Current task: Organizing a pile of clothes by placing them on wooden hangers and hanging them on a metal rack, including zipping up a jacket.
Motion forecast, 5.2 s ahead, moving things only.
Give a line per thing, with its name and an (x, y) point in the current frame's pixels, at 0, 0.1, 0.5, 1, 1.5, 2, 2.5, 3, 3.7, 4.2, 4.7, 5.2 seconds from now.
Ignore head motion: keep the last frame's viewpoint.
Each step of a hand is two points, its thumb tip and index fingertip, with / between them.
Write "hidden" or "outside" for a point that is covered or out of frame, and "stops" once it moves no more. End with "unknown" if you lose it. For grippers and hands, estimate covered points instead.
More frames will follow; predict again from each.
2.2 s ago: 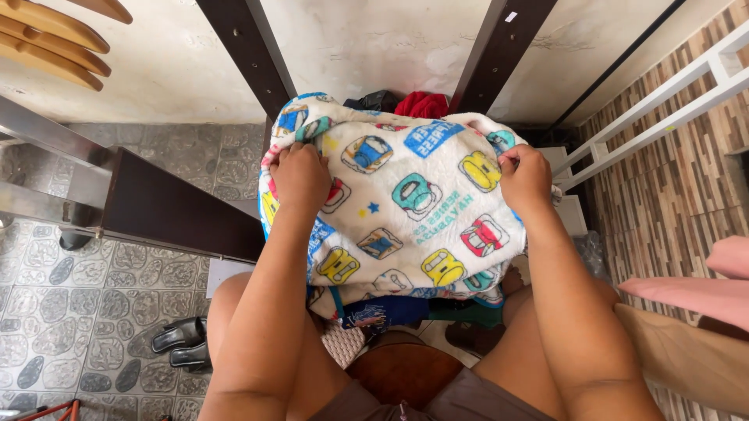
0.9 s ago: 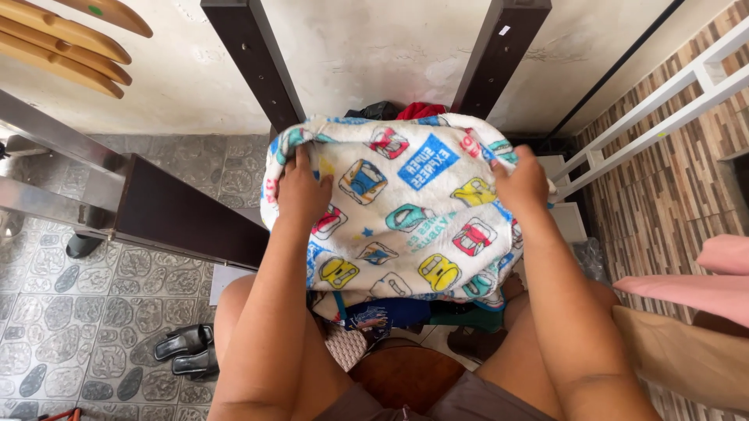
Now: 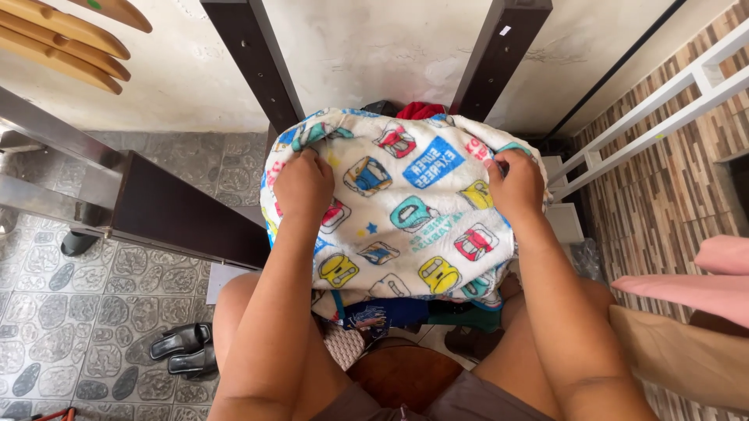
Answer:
left hand: (321, 163)/(318, 168) (332, 166)/(318, 169) (319, 159)/(316, 164) (378, 182)/(337, 143) (400, 188)/(382, 150) (394, 187)/(377, 150) (384, 179)/(363, 144) (398, 184)/(380, 149) (393, 170)/(372, 146) (586, 38)/(577, 7) outside outside
right hand: (488, 164)/(494, 161) (489, 161)/(496, 159) (497, 157)/(500, 153) (449, 181)/(453, 146) (446, 188)/(452, 152) (450, 180)/(461, 145) (454, 173)/(465, 145) (442, 178)/(458, 145) (441, 181)/(456, 146) outside outside outside

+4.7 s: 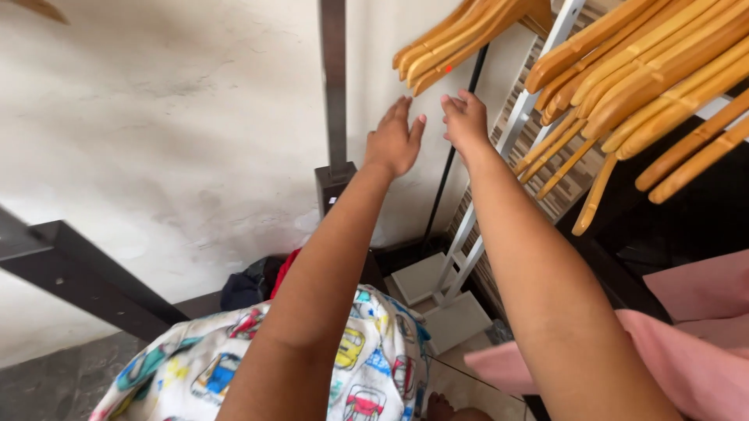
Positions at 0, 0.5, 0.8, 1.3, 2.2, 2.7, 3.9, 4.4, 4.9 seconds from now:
white train-print fleece jacket with blue trim: (334, 368) (334, 368) (334, 368) (334, 368) (318, 375) (309, 381) (311, 387) (310, 380) (311, 380)
wooden hanger with red sticker: (486, 37) (483, 62) (454, 50) (342, 167) (286, 315) (265, 318) (266, 316) (253, 287) (257, 292)
left hand: (421, 115)/(409, 100) (444, 92)/(443, 106) (412, 68)/(412, 69) (219, 257)/(223, 256) (153, 364)/(144, 369) (215, 364)/(222, 355) (192, 376)/(176, 359) (195, 360)/(172, 360) (216, 352)/(195, 354)
right hand: (441, 95)/(460, 92) (470, 67)/(467, 73) (459, 45)/(449, 47) (369, 209)/(417, 168) (320, 332)/(336, 312) (289, 345)/(297, 311) (285, 343)/(289, 313) (376, 306)/(384, 298) (330, 330)/(336, 329)

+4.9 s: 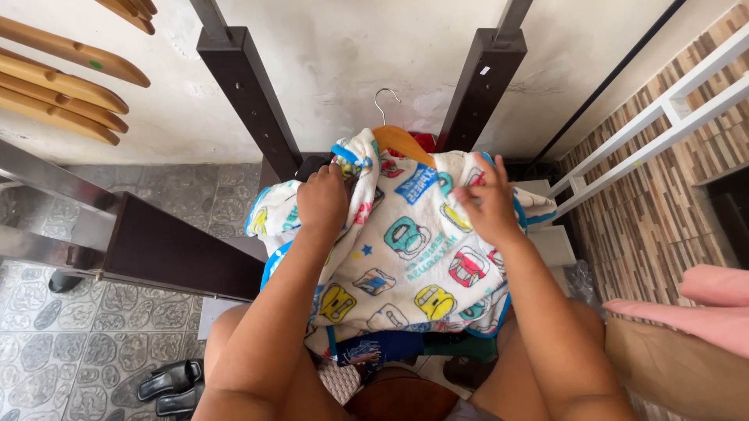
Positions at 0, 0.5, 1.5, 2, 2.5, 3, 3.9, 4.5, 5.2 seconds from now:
left hand: (351, 181)/(334, 178) (355, 186)/(345, 172) (395, 212)/(394, 191) (350, 245)/(343, 242) (390, 247)/(370, 244) (417, 275)/(392, 277) (392, 193)/(373, 193) (387, 202)/(376, 170) (387, 202)/(404, 179)
right hand: (457, 191)/(460, 193) (465, 190)/(485, 181) (424, 218)/(397, 197) (456, 226)/(464, 217) (438, 253)/(435, 231) (417, 261)/(412, 237) (437, 204)/(446, 194) (423, 187)/(422, 175) (406, 201)/(405, 185)

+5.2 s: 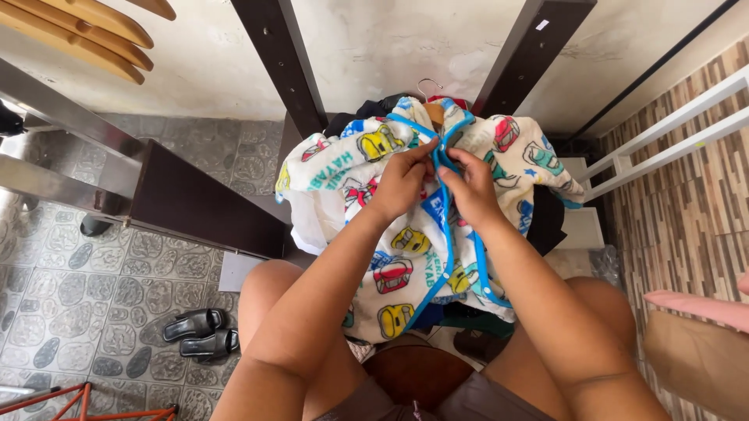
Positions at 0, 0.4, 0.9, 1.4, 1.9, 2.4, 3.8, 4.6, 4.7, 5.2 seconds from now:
left hand: (418, 167)/(439, 143) (427, 157)/(436, 142) (390, 133)/(389, 103) (435, 131)/(399, 157) (420, 151)/(403, 139) (416, 150)/(450, 120) (434, 144)/(432, 164) (440, 191)/(425, 181) (430, 198)/(422, 177) (423, 188)/(406, 169)
right hand: (440, 168)/(440, 150) (442, 158)/(437, 159) (452, 186)/(452, 175) (446, 136)/(450, 158) (445, 157)/(448, 168) (459, 145)/(461, 125) (443, 160)/(440, 158) (452, 190)/(471, 188) (454, 184)/(470, 192) (466, 188)/(471, 191)

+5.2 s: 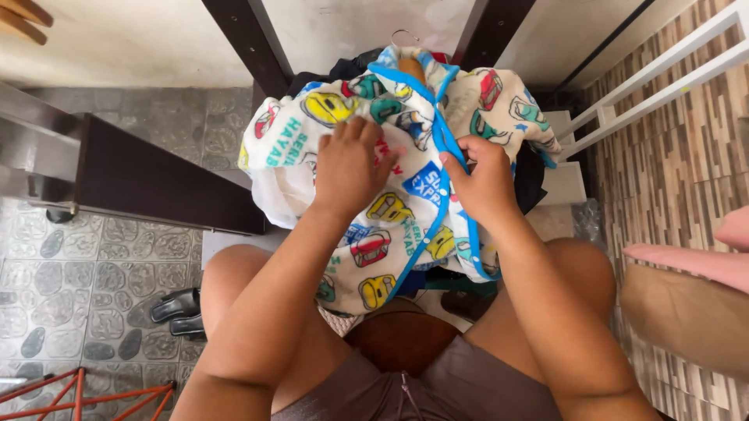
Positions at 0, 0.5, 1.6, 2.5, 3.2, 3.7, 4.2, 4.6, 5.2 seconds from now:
left hand: (398, 156)/(379, 136) (296, 74)/(293, 83) (407, 169)/(393, 166) (423, 167)/(414, 176) (419, 167)/(420, 161) (419, 189)/(396, 153) (413, 175)/(405, 166) (416, 174)/(410, 171) (421, 172)/(416, 171)
right hand: (445, 153)/(450, 157) (489, 114)/(527, 77) (441, 148)/(440, 137) (434, 170)/(432, 164) (434, 168)/(433, 164) (446, 166)/(444, 158) (434, 170)/(433, 163) stops

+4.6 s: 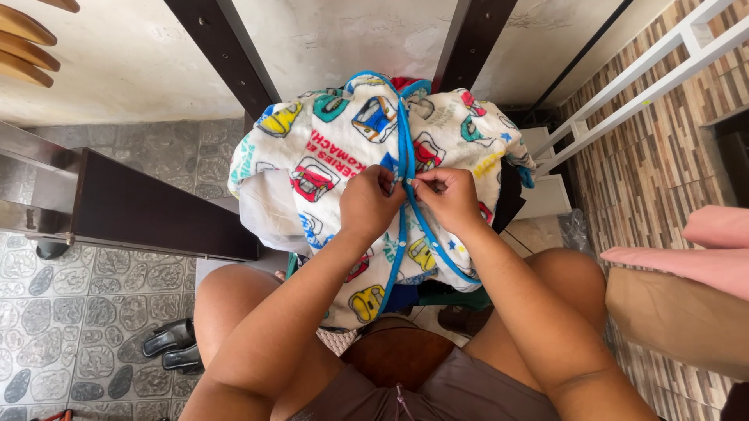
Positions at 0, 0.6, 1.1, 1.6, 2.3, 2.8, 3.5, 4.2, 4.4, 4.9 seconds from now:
left hand: (398, 188)/(392, 185) (402, 185)/(398, 186) (403, 184)/(398, 188) (399, 184)/(398, 187) (398, 182)/(399, 185) (394, 180)/(399, 183) (401, 220)/(386, 212) (404, 230)/(392, 235) (405, 231)/(396, 237) (410, 227)/(400, 239)
right hand: (412, 182)/(412, 176) (413, 180)/(410, 175) (412, 180)/(411, 176) (413, 180)/(410, 175) (408, 180)/(409, 172) (404, 182)/(409, 179) (415, 220)/(422, 214) (410, 216)/(415, 208) (410, 230)/(414, 230) (423, 219)/(426, 220)

